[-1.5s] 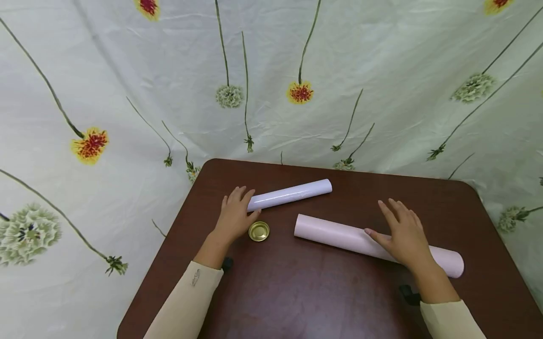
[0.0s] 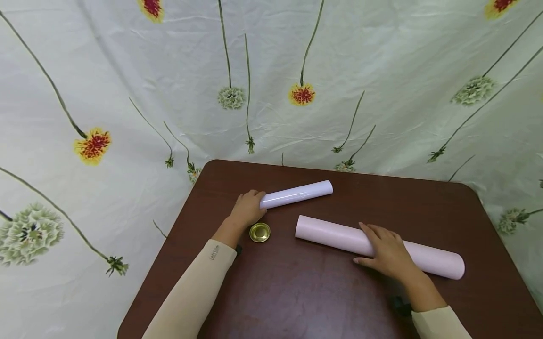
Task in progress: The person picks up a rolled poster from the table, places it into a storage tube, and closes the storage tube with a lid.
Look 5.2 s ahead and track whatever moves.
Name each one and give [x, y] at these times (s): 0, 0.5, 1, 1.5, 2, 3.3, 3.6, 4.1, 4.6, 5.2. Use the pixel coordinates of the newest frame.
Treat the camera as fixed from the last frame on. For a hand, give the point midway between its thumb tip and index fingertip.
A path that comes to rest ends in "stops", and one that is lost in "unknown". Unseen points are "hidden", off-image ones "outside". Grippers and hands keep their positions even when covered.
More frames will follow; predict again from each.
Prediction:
white rolled poster: [289, 196] [289, 196] [289, 195] [287, 195] [283, 195] [280, 191] [279, 192] [281, 195] [281, 197] [282, 204]
pink storage tube: [378, 247] [378, 247] [377, 246] [378, 246] [378, 245] [389, 241] [395, 240] [401, 239] [404, 238] [406, 238]
left hand: [255, 200] [257, 199] [257, 200] [254, 200] [249, 200] [243, 201] [241, 203] [240, 205] stops
right hand: [346, 241] [346, 239] [347, 239] [347, 239] [348, 239] [358, 232] [364, 230] [369, 228] [373, 227] [375, 228]

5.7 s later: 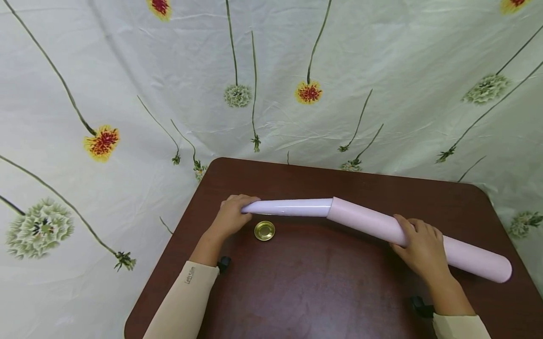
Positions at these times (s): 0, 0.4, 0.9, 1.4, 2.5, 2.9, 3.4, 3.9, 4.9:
pink storage tube: [416, 239] [417, 238] [414, 239] [412, 240] [408, 242] [406, 242] [403, 244] [403, 243] [399, 241]

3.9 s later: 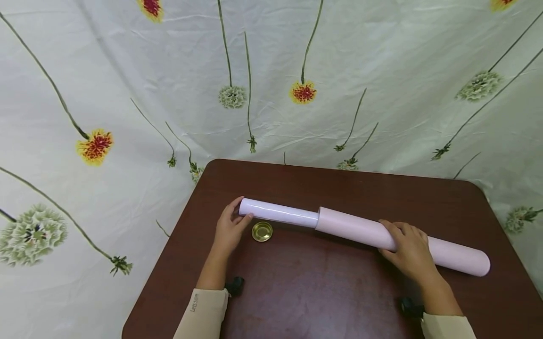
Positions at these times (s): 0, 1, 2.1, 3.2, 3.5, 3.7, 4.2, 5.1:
white rolled poster: [285, 215] [290, 214] [298, 217] [295, 218] [295, 218] [295, 219] [293, 219] [291, 221]
pink storage tube: [400, 241] [397, 239] [393, 238] [388, 239] [388, 239] [386, 238] [384, 238] [380, 239]
left hand: [238, 206] [240, 206] [248, 207] [257, 210] [259, 211] [260, 212] [262, 213] [268, 215]
right hand: [369, 235] [365, 233] [362, 233] [357, 234] [356, 234] [355, 234] [353, 233] [349, 234]

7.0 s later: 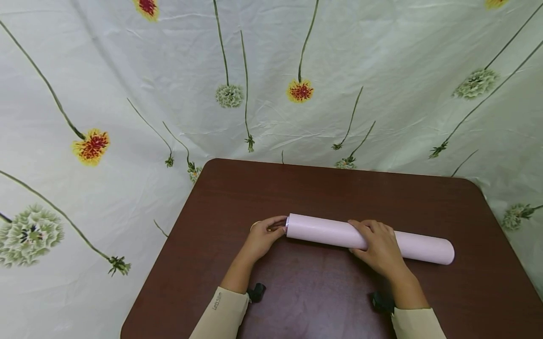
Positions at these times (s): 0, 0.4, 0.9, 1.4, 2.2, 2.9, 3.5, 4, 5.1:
gold metal lid: [254, 226] [254, 226] [254, 226] [254, 226] [254, 226] [254, 226] [256, 230] [255, 227] [268, 221]
left hand: [277, 222] [277, 222] [276, 221] [276, 222] [258, 216] [255, 226] [254, 229] [257, 224] [266, 217]

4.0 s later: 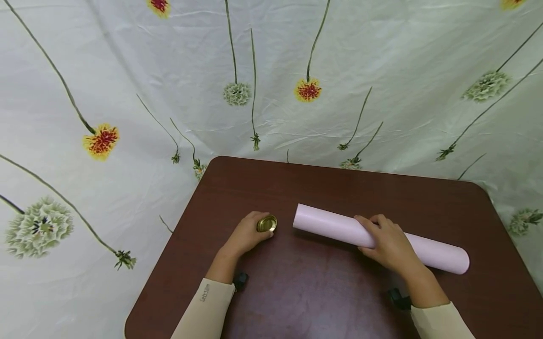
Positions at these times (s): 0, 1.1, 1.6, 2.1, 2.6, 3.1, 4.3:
pink storage tube: [378, 238] [374, 239] [371, 240] [368, 239] [366, 240] [365, 238] [359, 238]
gold metal lid: [266, 224] [283, 217] [287, 219] [288, 220] [287, 221] stops
left hand: [261, 222] [271, 215] [275, 216] [276, 216] [275, 218] [275, 219] [285, 219]
right hand: [346, 232] [343, 233] [341, 234] [339, 234] [337, 235] [335, 234] [329, 235]

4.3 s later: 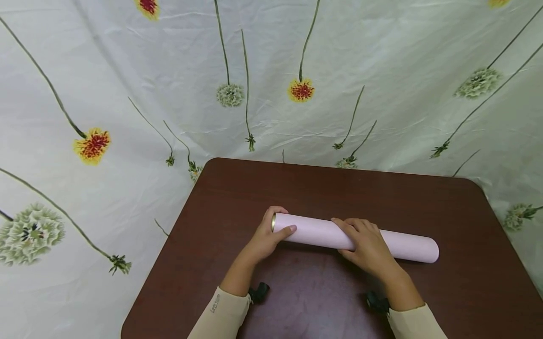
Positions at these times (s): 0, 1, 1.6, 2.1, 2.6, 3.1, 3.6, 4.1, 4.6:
pink storage tube: [355, 237] [352, 236] [337, 230] [327, 226] [326, 225] stops
gold metal lid: [274, 222] [270, 220] [256, 214] hidden hidden hidden hidden hidden hidden
left hand: [280, 220] [277, 218] [261, 205] [251, 206] [249, 205] stops
right hand: [325, 234] [324, 233] [354, 227] [377, 227] stops

